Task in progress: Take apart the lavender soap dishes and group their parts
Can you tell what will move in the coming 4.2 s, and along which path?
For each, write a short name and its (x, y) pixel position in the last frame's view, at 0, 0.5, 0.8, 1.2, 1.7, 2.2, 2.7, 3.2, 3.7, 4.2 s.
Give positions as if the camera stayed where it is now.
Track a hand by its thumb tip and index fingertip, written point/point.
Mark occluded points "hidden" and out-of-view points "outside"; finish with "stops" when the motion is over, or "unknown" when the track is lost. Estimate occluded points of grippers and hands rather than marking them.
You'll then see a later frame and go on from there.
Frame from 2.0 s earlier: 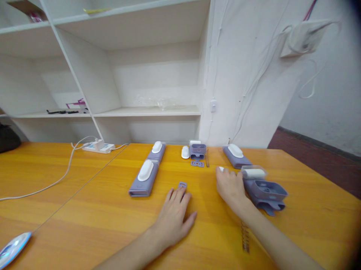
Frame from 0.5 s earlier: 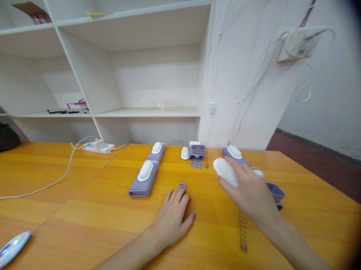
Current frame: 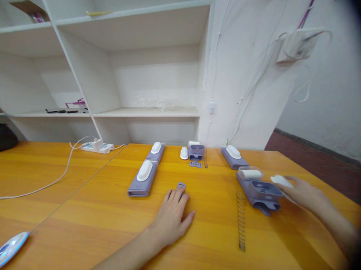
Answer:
white oval brush: (281, 182) (284, 198) (284, 198) (284, 198) (284, 198) (284, 198) (285, 175) (224, 189) (224, 184) (234, 187)
metal coil spring: (241, 221) (241, 221) (242, 223) (223, 197) (225, 176) (283, 178) (250, 176) (218, 174) (216, 178) (281, 168)
lavender slotted plate: (180, 187) (190, 192) stops
left hand: (192, 213)/(192, 201) (195, 222)/(198, 200) (193, 217)/(196, 206) stops
right hand: (275, 180)/(286, 178) (284, 169)/(295, 168) (238, 201)/(238, 189) (235, 213)/(221, 193) (232, 187)/(228, 172) (278, 184)/(286, 185) (278, 171)/(286, 168) (225, 185)/(229, 189) (223, 182)/(225, 179) (283, 173)/(286, 174)

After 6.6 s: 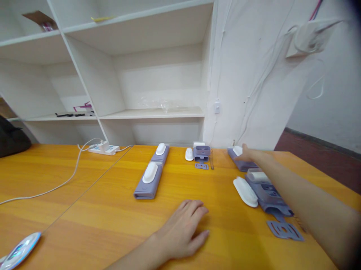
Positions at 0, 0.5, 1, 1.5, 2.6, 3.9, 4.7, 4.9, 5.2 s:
lavender soap dish body: (241, 160) (237, 154) (217, 150) (200, 197) (205, 198) (210, 191) (210, 192) (210, 195) (212, 195)
white oval brush: (238, 151) (234, 146) (220, 144) (199, 191) (204, 191) (212, 185) (212, 187) (212, 189) (212, 190)
clear plastic roller cover: hidden hidden (200, 143) (182, 190) (185, 192) (180, 181) hidden hidden hidden
small white roller: hidden hidden (199, 144) hidden (185, 192) (191, 181) (190, 184) (189, 187) (191, 189)
lavender end cap: hidden hidden (230, 156) (218, 203) (223, 201) (228, 197) (229, 198) (230, 201) (232, 202)
left hand: (206, 234)/(210, 212) (205, 234)/(210, 213) (199, 218)/(200, 195) (193, 209)/(185, 173) (191, 211)/(191, 181) (185, 188)/(178, 169) (198, 200)/(193, 176) (202, 206)/(193, 184) (204, 208)/(191, 187)
right hand: (234, 156)/(241, 146) (232, 154)/(237, 142) (221, 158)/(223, 138) (211, 208)/(203, 182) (208, 211)/(207, 183) (212, 202)/(219, 177) (212, 203)/(217, 178) (213, 206)/(217, 180) (213, 207)/(218, 181)

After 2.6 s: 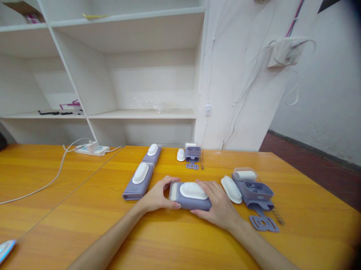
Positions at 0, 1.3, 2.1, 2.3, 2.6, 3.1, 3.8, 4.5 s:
lavender soap dish body: (193, 197) (200, 190) (200, 191) (201, 193) (202, 194) (204, 190) (202, 186) (196, 188)
white oval brush: (193, 191) (202, 184) (202, 186) (201, 188) (202, 189) (205, 184) (204, 182) (198, 182)
clear plastic roller cover: (174, 191) (170, 181) hidden hidden hidden hidden hidden hidden
small white roller: (174, 191) (181, 181) (180, 184) (179, 187) (180, 188) (182, 180) hidden hidden
lavender end cap: (210, 200) (215, 195) (216, 196) (216, 198) (217, 199) (219, 196) (215, 193) (209, 179)
left hand: (179, 209)/(181, 181) (175, 188)/(169, 169) (186, 199)/(183, 176) (189, 204)/(183, 184) (191, 206)/(181, 186) (190, 189)/(178, 179) (176, 171)/(172, 171) (195, 203)/(181, 172)
right hand: (196, 209)/(196, 182) (200, 200)/(207, 176) (200, 202)/(206, 178) (201, 204)/(205, 179) (201, 205)/(206, 180) (201, 201)/(210, 176) (201, 197)/(209, 175) (203, 195)/(208, 171)

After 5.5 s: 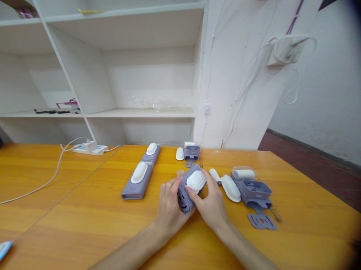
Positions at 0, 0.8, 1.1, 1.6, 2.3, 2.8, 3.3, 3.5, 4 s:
lavender soap dish body: (190, 190) (196, 211) (198, 210) (198, 210) (198, 210) (195, 195) (192, 194) stops
white oval brush: (196, 181) (206, 183) (208, 188) (213, 182) (198, 173) (195, 176) stops
clear plastic roller cover: (180, 175) (180, 175) (183, 179) (180, 178) (174, 169) (171, 173) stops
small white roller: (215, 175) (215, 175) (215, 175) (215, 175) (215, 175) (202, 172) (188, 169) (181, 163) (175, 170)
lavender end cap: hidden (216, 211) hidden hidden hidden (210, 193) (208, 197) hidden hidden
left hand: (189, 198)/(181, 179) (192, 235)/(184, 200) (185, 191)/(188, 180) (181, 188)/(179, 178) (178, 172)/(178, 171) (186, 213)/(193, 188) (192, 179)/(191, 161) (180, 170)/(183, 160) (175, 173)/(176, 172)
right hand: (189, 186)/(201, 169) (201, 188)/(209, 169) (200, 194)/(208, 174) (202, 186)/(212, 170) (192, 177)/(197, 168) (215, 173)/(211, 171) (188, 164)/(191, 155) (188, 168)/(191, 159) (198, 207)/(194, 185)

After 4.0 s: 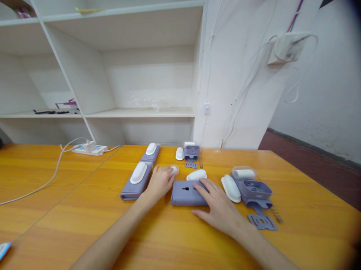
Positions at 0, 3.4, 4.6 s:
lavender soap dish body: (192, 194) (200, 182) (195, 177)
lavender end cap: hidden (202, 205) (199, 197)
left hand: (175, 173)/(176, 172) (191, 220)/(190, 210) (191, 169)/(189, 168)
right hand: (198, 208)/(194, 185) (200, 192)/(195, 185) (197, 192)/(196, 195)

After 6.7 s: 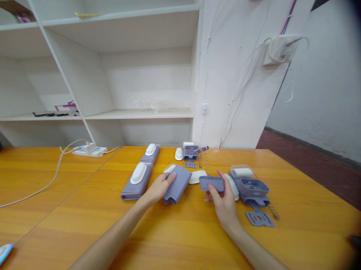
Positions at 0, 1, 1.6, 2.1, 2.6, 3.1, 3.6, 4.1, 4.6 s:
lavender soap dish body: (177, 184) (174, 192) stops
lavender end cap: (212, 184) (208, 192) (204, 232) (200, 197) (188, 173) (166, 170) (160, 185) (158, 192) (158, 192)
metal coil spring: (205, 163) (194, 177) (197, 206) (212, 170) (204, 170) (206, 165) (202, 183) (198, 191) hidden
left hand: (177, 174)/(178, 179) (184, 161)/(183, 158) (202, 165)/(194, 179) (187, 160)/(183, 175) (199, 189)/(187, 171) (176, 176)/(164, 167) (165, 197)/(165, 177) (176, 178)/(170, 172) (172, 173)/(171, 170)
right hand: (209, 183)/(218, 171) (211, 187)/(204, 180) (188, 198)/(192, 210) (203, 176)/(203, 179) (196, 162)/(196, 167) (203, 165)/(206, 160) (206, 194)/(207, 184) (202, 196)/(203, 183) (168, 216)/(174, 174)

